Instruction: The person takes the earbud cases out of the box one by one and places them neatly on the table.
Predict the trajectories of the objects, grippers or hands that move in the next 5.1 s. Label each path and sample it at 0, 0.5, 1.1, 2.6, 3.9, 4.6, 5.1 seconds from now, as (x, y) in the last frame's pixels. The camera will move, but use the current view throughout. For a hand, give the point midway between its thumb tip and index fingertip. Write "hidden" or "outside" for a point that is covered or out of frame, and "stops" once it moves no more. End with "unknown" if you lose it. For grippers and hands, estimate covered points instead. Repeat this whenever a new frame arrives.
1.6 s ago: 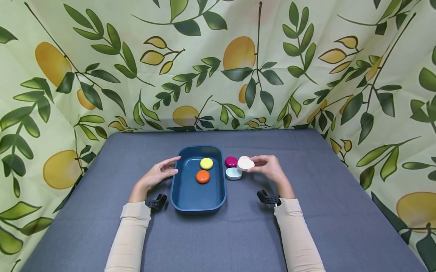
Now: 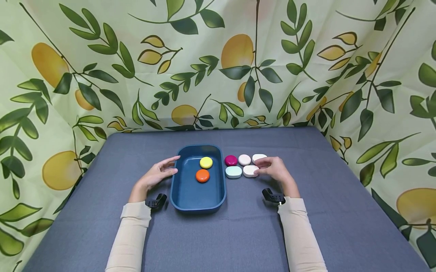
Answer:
yellow round earbud case: (206, 162) (206, 162) (206, 162) (195, 165) (195, 166) (196, 161) (211, 164)
right hand: (258, 168) (249, 160) (225, 166) (193, 163) (195, 166) (197, 161) (213, 164)

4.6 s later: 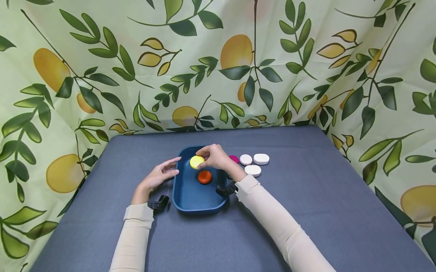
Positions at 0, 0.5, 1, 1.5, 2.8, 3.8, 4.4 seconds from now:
yellow round earbud case: (197, 162) (212, 164) (233, 162) (247, 161) (267, 170) stops
right hand: (198, 162) (214, 164) (235, 163) (250, 162) (270, 171) (269, 164) (251, 162)

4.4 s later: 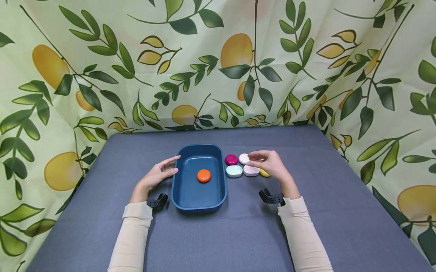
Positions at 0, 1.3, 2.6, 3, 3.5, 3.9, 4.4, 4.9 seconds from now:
orange round earbud case: (204, 176) (204, 176) (189, 180) (189, 180) (188, 178) (188, 171) (199, 168) (218, 168)
right hand: (251, 161) (198, 171) (188, 177) (189, 181) (187, 178) (188, 171) (200, 170) (220, 169)

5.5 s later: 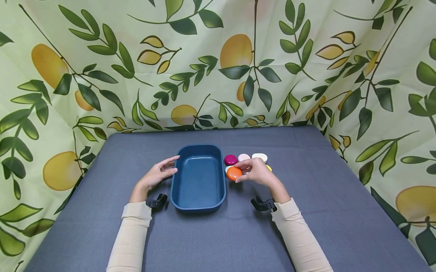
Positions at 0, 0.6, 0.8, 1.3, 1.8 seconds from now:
orange round earbud case: (234, 174) (237, 185) stops
left hand: (179, 164) (179, 163) (178, 164) (179, 164) (183, 136)
right hand: (237, 176) (239, 186) (238, 189) (238, 190) (249, 140)

